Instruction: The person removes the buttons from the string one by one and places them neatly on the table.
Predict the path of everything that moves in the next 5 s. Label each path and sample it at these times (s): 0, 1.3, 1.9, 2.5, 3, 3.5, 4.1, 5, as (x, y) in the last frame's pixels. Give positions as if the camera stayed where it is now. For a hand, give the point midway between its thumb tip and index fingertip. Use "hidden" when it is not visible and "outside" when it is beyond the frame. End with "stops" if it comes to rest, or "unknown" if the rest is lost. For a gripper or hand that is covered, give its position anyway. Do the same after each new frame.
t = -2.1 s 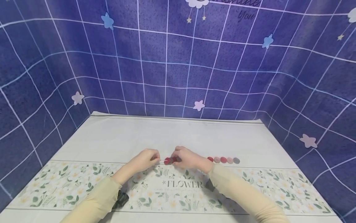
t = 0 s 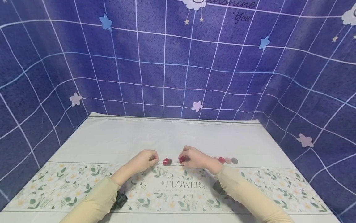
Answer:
red button: (182, 159) (188, 159) (191, 159) (192, 159) (195, 159) (196, 159) (199, 158) (202, 158)
right hand: (176, 162) (182, 161) (185, 161) (186, 162) (189, 161) (190, 161) (193, 161) (196, 159)

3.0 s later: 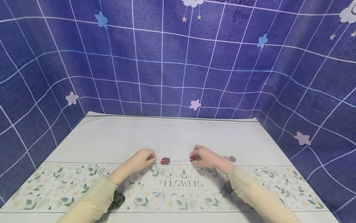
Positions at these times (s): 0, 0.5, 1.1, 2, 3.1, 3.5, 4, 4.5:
red button: (193, 158) (195, 158) (197, 157) (200, 157) (210, 155) (215, 156) (221, 154) (226, 155)
right hand: (187, 160) (189, 160) (191, 159) (195, 158) (205, 156) (210, 156) (217, 155) (221, 156)

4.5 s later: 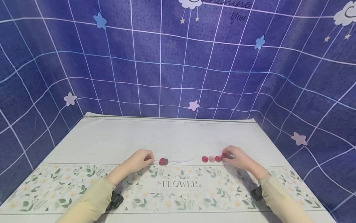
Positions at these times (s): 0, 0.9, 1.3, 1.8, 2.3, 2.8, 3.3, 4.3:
red button: (224, 155) (230, 156) (234, 157) (236, 158) (236, 158) hidden hidden hidden
right hand: (219, 156) (226, 157) (229, 158) (231, 159) (231, 159) (227, 154) (217, 152) (199, 153)

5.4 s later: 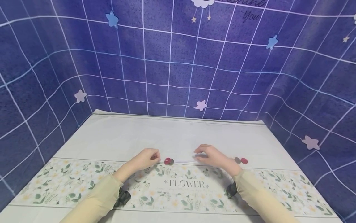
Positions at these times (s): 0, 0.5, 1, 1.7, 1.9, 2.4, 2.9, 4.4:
thin white string: (179, 162) (179, 162) (178, 162) (177, 163) (163, 161) stops
right hand: (191, 155) (185, 156) (180, 157) (174, 157) (173, 158) (169, 161) (167, 163) (166, 163)

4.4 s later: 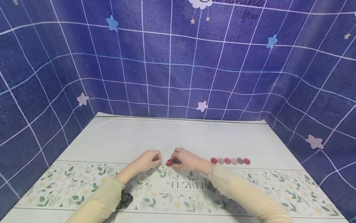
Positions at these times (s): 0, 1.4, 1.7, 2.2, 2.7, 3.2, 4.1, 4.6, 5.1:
dark gray button: (175, 161) (181, 161) (183, 160) (186, 160) (189, 160) (192, 160) (197, 160) (199, 159) (201, 160)
thin white string: (164, 162) (174, 163) (175, 163) (177, 163) (178, 163) stops
right hand: (167, 164) (174, 163) (176, 162) (179, 162) (182, 162) (186, 163) (190, 162) (192, 162) (193, 162)

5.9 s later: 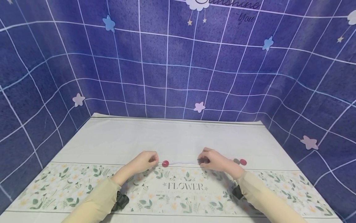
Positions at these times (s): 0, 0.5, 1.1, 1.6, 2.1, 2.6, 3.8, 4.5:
dark gray button: (201, 160) (204, 160) (207, 159) (210, 159) (215, 158) (219, 158) (229, 158) (233, 158)
right hand: (195, 163) (198, 162) (202, 161) (205, 159) (209, 159) (214, 159) (224, 159) (229, 158)

